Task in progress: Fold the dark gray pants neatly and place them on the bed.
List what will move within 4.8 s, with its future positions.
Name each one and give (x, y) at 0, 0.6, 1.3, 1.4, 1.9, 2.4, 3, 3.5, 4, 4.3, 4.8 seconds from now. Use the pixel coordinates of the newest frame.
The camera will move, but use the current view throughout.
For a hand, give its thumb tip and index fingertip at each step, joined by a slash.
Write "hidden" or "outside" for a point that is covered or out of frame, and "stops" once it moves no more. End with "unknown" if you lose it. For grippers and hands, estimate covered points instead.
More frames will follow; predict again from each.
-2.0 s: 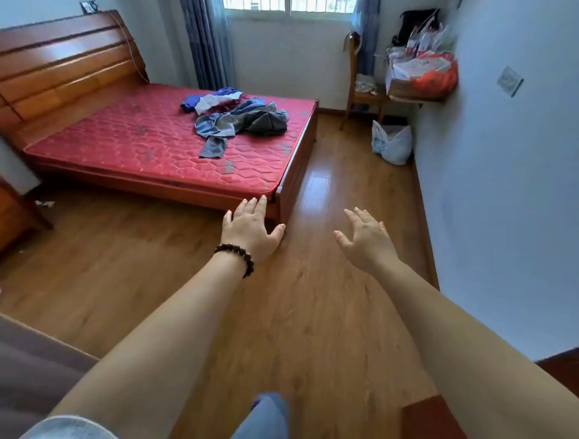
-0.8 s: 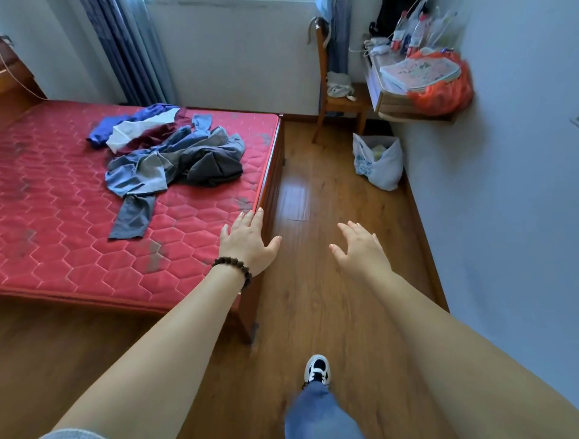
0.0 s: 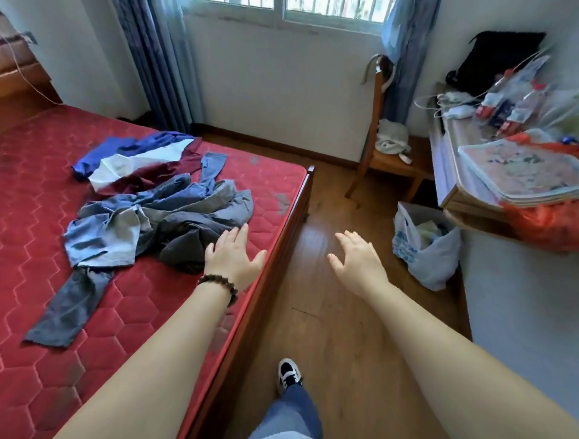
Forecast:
dark gray pants: (188, 240) (188, 240) (188, 240) (188, 240) (188, 240) (198, 234) (155, 143) (140, 91) (176, 84) (157, 60) (154, 54)
left hand: (263, 247)/(243, 222) (222, 170)/(201, 159) (198, 156)/(171, 158) (194, 159)/(168, 161) (199, 206)/(171, 216) (197, 230)/(196, 230) (132, 115)/(133, 114) outside outside outside (149, 21)/(134, 17)
right hand: (329, 252)/(337, 232) (268, 148)/(268, 137) (225, 133)/(216, 128) (220, 136)/(210, 131) (210, 203)/(195, 196) (208, 216)/(197, 220) (155, 105)/(144, 105) (137, 16)/outside outside outside outside

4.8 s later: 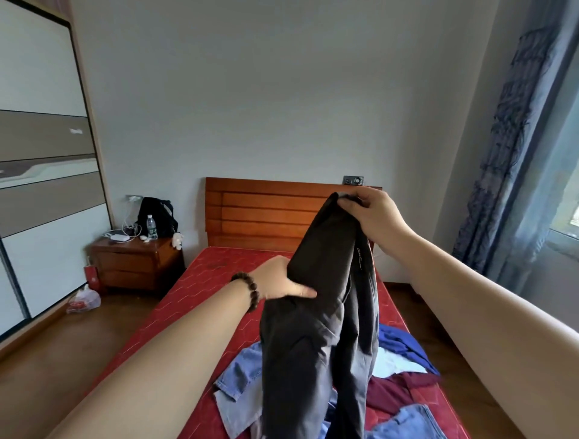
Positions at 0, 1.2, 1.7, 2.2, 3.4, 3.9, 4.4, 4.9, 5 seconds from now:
dark gray pants: (317, 317) (307, 323) (325, 300) (342, 300) (324, 287) (319, 287) (346, 289) (354, 285) (356, 279)
left hand: (317, 295)/(314, 281) (341, 257)/(337, 246) (319, 224)/(328, 189) (351, 209)/(339, 212) (279, 200)/(250, 202) (283, 201)/(254, 206) (253, 217)/(252, 215) (278, 211)/(271, 187) (273, 195)/(266, 181)
right hand: (339, 200)/(336, 199) (325, 241)/(315, 225) (357, 213)/(349, 207) (349, 212)/(368, 197) (418, 218)/(395, 216) (415, 217)/(419, 217) (437, 193)/(437, 182) (463, 178)/(459, 185) (465, 180)/(459, 181)

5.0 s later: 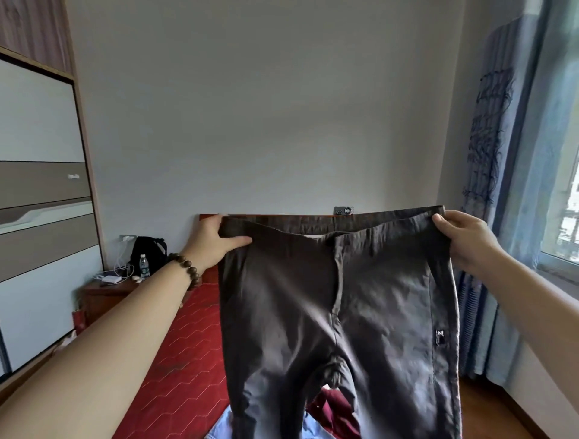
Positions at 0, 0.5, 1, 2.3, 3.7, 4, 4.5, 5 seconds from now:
dark gray pants: (339, 317) (335, 316) (332, 314) (44, 280) hidden hidden hidden outside
left hand: (252, 239)/(245, 226) (248, 233)/(251, 249) (347, 233)/(338, 223) (142, 208)/(138, 188) unknown
right hand: (431, 217)/(426, 218) (416, 232)/(417, 240) (351, 214)/(319, 227) (169, 168)/(178, 157) unknown

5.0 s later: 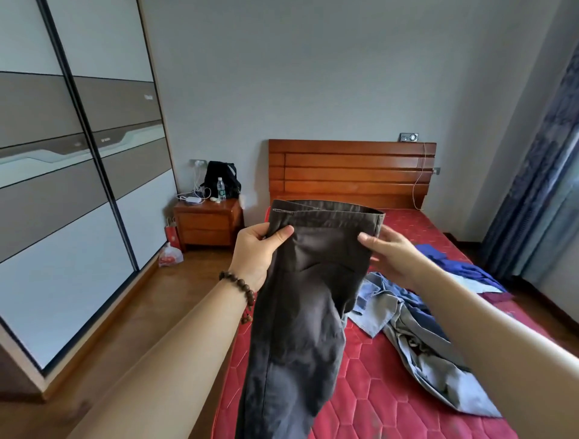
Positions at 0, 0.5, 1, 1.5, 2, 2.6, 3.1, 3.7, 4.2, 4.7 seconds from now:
dark gray pants: (306, 308) (328, 311) (341, 285) (315, 297) (306, 330) (304, 320) (306, 320) (307, 319) (306, 314) (311, 385)
left hand: (293, 228)/(295, 228) (291, 226)/(276, 215) (306, 232)/(307, 230) (291, 254)/(289, 256) (283, 300)/(277, 297) (283, 315)/(278, 316) (298, 320)/(289, 309) (298, 321)/(288, 313) (298, 311)/(293, 308) (299, 305)/(295, 297)
right hand: (356, 242)/(352, 230) (357, 240)/(356, 234) (360, 238)/(360, 235) (329, 262)/(332, 262) (324, 303)/(329, 296) (318, 313)/(321, 314) (329, 327)/(326, 314) (338, 312)/(335, 314) (322, 309)/(319, 302) (300, 293)/(300, 288)

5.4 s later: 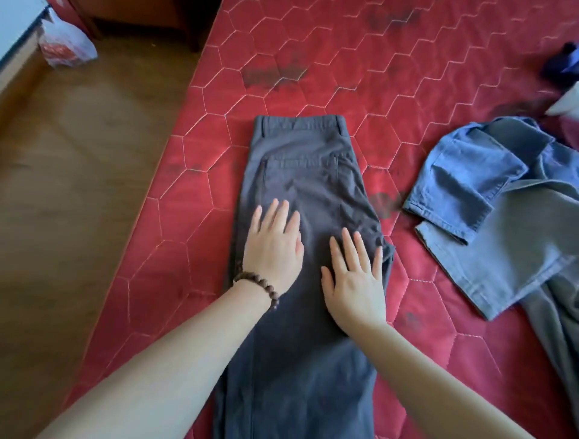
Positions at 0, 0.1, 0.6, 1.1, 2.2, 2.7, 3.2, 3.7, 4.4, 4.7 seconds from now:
dark gray pants: (306, 276) (306, 276) (306, 276) (306, 276) (306, 316) (304, 315) (305, 314) (308, 298) (308, 278) (308, 282)
left hand: (295, 235)/(290, 217) (303, 299)/(302, 269) outside/(276, 395) outside outside outside outside (227, 358)/(201, 397) (235, 241)/(228, 258) (254, 219)/(242, 191)
right hand: (326, 269)/(335, 242) (315, 303)/(319, 271) outside/(310, 404) outside outside outside outside (346, 363)/(353, 368) (291, 274)/(298, 237) (286, 248)/(295, 220)

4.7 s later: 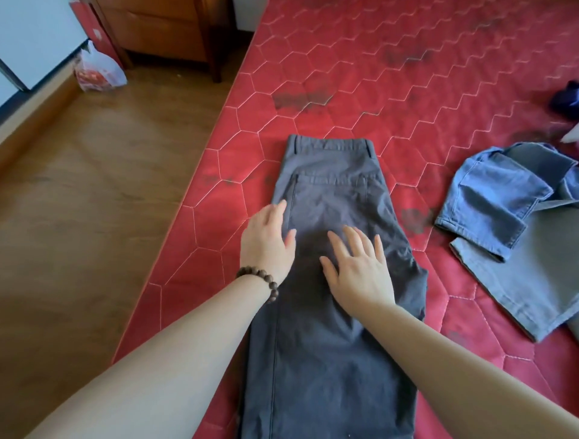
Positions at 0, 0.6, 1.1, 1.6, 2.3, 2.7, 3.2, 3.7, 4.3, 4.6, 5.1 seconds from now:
dark gray pants: (330, 294) (330, 294) (330, 294) (330, 294) (330, 294) outside outside (348, 414) (334, 347) (332, 357) (331, 412)
left hand: (291, 228)/(279, 200) (302, 246)/(289, 212) (324, 380)/(326, 334) outside outside outside outside outside outside outside outside
right hand: (323, 258)/(330, 231) (329, 252)/(333, 222) (333, 382)/(335, 337) outside outside outside outside outside outside outside outside

